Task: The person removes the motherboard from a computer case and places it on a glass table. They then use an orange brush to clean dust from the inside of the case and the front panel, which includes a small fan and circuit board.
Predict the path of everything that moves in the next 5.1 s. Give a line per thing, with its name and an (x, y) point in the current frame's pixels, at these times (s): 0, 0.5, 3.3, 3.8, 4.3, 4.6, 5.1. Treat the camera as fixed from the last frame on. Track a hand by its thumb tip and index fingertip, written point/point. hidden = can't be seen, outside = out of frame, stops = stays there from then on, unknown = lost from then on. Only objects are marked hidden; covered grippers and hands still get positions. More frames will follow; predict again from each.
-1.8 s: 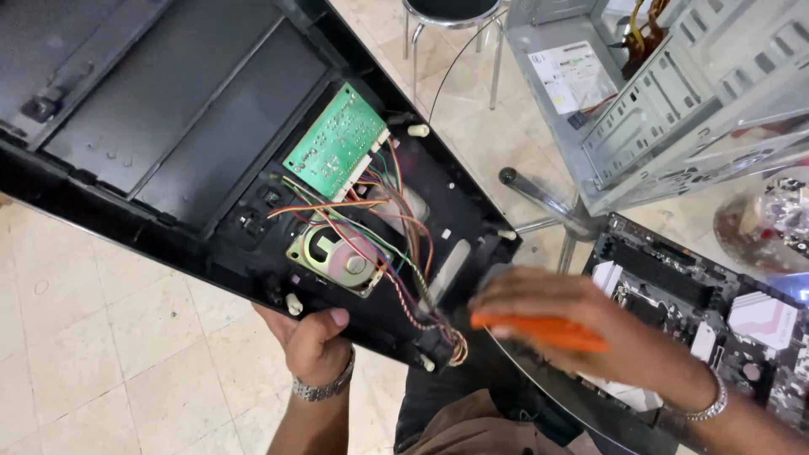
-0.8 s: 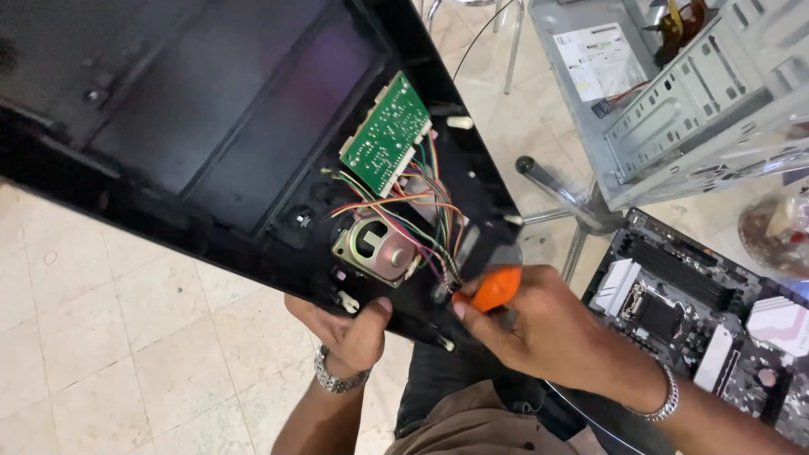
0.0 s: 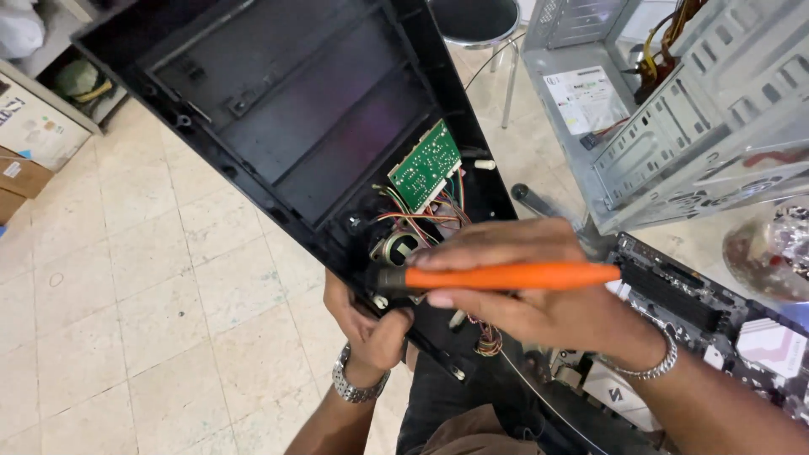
black and red front panel: (322, 158) (352, 145) (395, 113) (619, 52) outside outside outside
orange brush: (493, 276) (495, 207) outside stops
left hand: (398, 310)/(377, 259) (408, 310)/(386, 298) (411, 307)/(341, 228) (659, 300)/(635, 238) (697, 303)/(681, 223) (533, 259)/(479, 188) (606, 327)/(556, 322)
right hand: (434, 287)/(425, 252) (413, 238)/(402, 201) unknown

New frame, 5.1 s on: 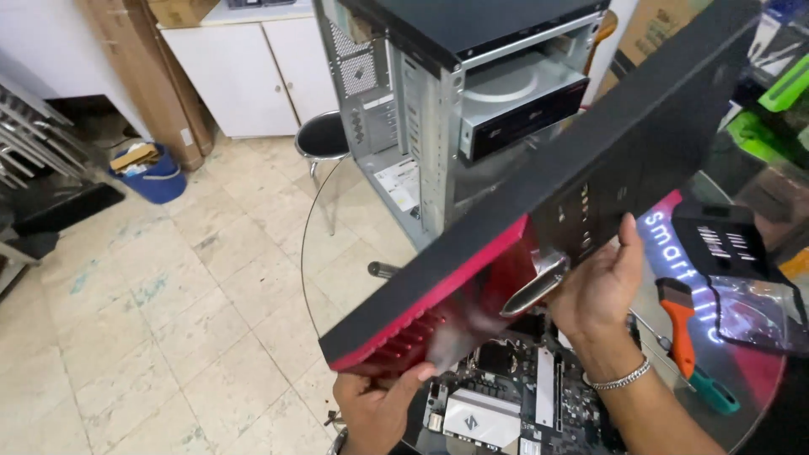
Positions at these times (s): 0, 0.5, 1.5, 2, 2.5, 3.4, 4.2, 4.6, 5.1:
black and red front panel: (562, 221) (675, 296) hidden hidden (721, 301) (648, 204) (643, 228) (640, 222) (598, 132)
left hand: (428, 366)/(391, 376) (447, 245)/(411, 189) (477, 290)/(449, 231) (490, 226)/(496, 205) (486, 206)/(508, 178) (489, 167)/(497, 171) (398, 131)/(407, 136) (404, 130)/(408, 118) (361, 149)/(361, 128)
right hand: (631, 219)/(582, 190) (722, 206)/(704, 186) unknown

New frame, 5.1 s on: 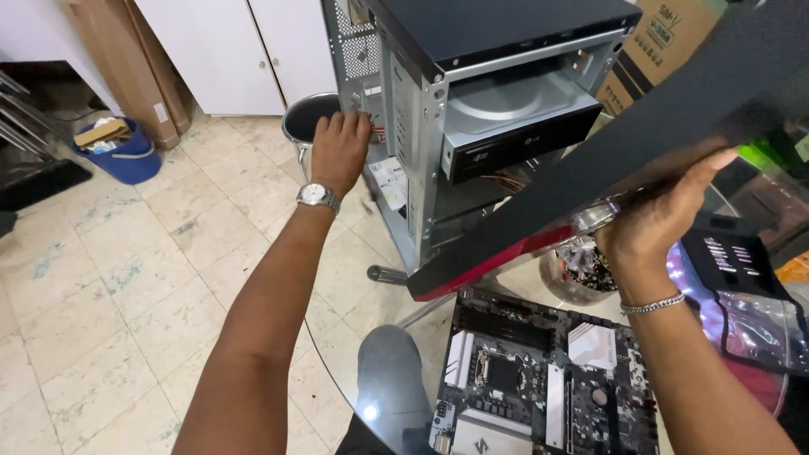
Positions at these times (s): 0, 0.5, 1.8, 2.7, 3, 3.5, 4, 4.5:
black and red front panel: (645, 145) (629, 154) (567, 161) (511, 171) (507, 165) (508, 165) (499, 163) (495, 175)
left hand: (362, 141)/(364, 119) (395, 270)/(397, 269) (441, 282)/(399, 237) (448, 246)/(413, 212) (441, 245)/(410, 213) (442, 244)/(413, 211) (443, 246)/(414, 213) (430, 247)/(403, 213)
right hand: (728, 164)/(674, 112) (695, 179)/(647, 145) (622, 176)/(588, 149) (571, 170)/(564, 174) (565, 166)/(560, 174) (565, 165)/(557, 171) (565, 188)/(538, 193) (566, 180)/(535, 191)

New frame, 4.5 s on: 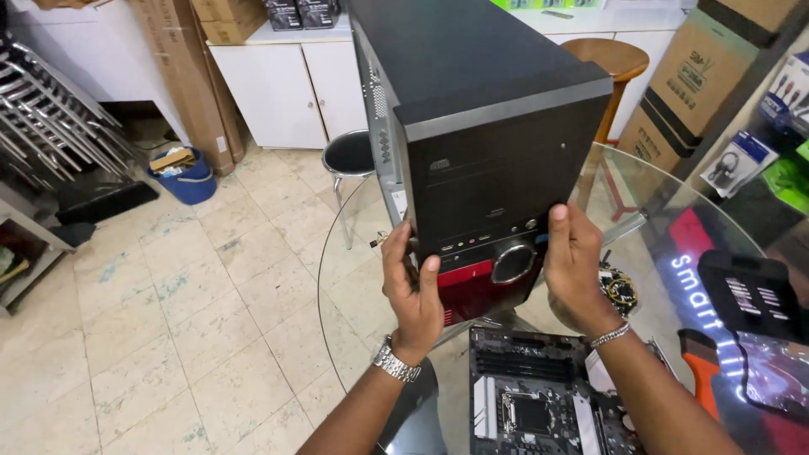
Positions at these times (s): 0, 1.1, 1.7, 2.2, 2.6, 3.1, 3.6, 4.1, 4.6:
black and red front panel: (493, 196) (477, 196) (462, 199) (487, 194) (490, 194) (488, 188) (499, 188) (501, 194) (490, 198)
left hand: (430, 257)/(407, 225) (420, 260)/(390, 231) (421, 254)/(393, 217) (459, 132)/(404, 164) (459, 135)/(408, 166) (450, 187)/(417, 185) (461, 283)/(417, 254) (467, 307)/(420, 273) (465, 334)/(432, 270)
right hand: (561, 204)/(535, 214) (571, 214)/(569, 256) (593, 66)/(567, 60) (602, 67)/(557, 66) (604, 66)/(549, 58) (612, 103)/(558, 82) (572, 208)/(551, 175) (558, 221)/(532, 202) (540, 236)/(512, 240)

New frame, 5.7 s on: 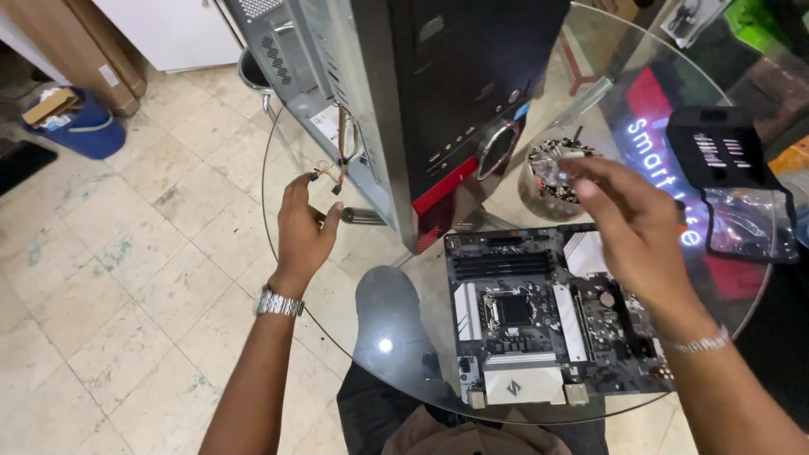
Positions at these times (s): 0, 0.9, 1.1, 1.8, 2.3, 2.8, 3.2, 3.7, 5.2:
black and red front panel: (474, 88) (474, 88) (474, 88) (474, 88) (474, 88) (487, 61) (459, 66) (509, 21) (509, 21)
orange brush: (673, 241) (673, 241) (673, 241) (673, 241) (673, 241) (673, 241) (673, 241) (676, 216) outside
open computer case: (335, 88) (335, 88) (335, 88) hidden hidden hidden outside outside outside
clear tub of screws: (559, 177) (559, 177) (559, 177) (571, 135) (566, 102) stops
left hand: (340, 205)/(314, 175) (333, 158)/(323, 168) (349, 183)/(353, 167) (504, 399)/(493, 310) (427, 235)/(369, 177) (474, 153)/(412, 126) (445, 165)/(378, 130) (415, 167)/(351, 112) outside
right hand: (578, 186)/(565, 164) (689, 332)/(673, 328) (645, 305)/(648, 284) (603, 152)/(614, 138) (717, 333)/(714, 339) (677, 349)/(682, 349) (695, 317)/(704, 316) (707, 253)/(714, 238) outside

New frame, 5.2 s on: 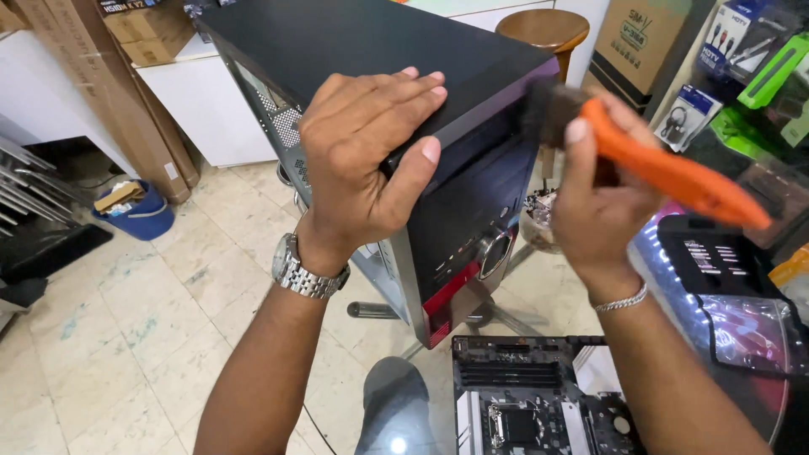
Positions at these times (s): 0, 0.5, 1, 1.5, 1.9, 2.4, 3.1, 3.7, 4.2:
orange brush: (638, 154) (636, 151) (518, 314) (490, 351) (547, 291) (538, 306) (524, 316) (509, 368) (536, 331)
left hand: (437, 137)/(444, 99) (425, 140)/(444, 100) (426, 143)/(445, 100) (426, 143)/(445, 101) (429, 144)/(446, 104) (424, 145)/(443, 102) (462, 223)/(361, 149) (466, 278)/(412, 259) (468, 286)/(433, 273)
right hand: (554, 151)/(564, 124) (555, 143)/(566, 113) (509, 248)/(494, 238) (476, 294)/(479, 276) (496, 280)/(499, 263) (498, 290)/(501, 278) (485, 313)/(486, 304) (469, 336)/(471, 319) (498, 315)/(496, 296)

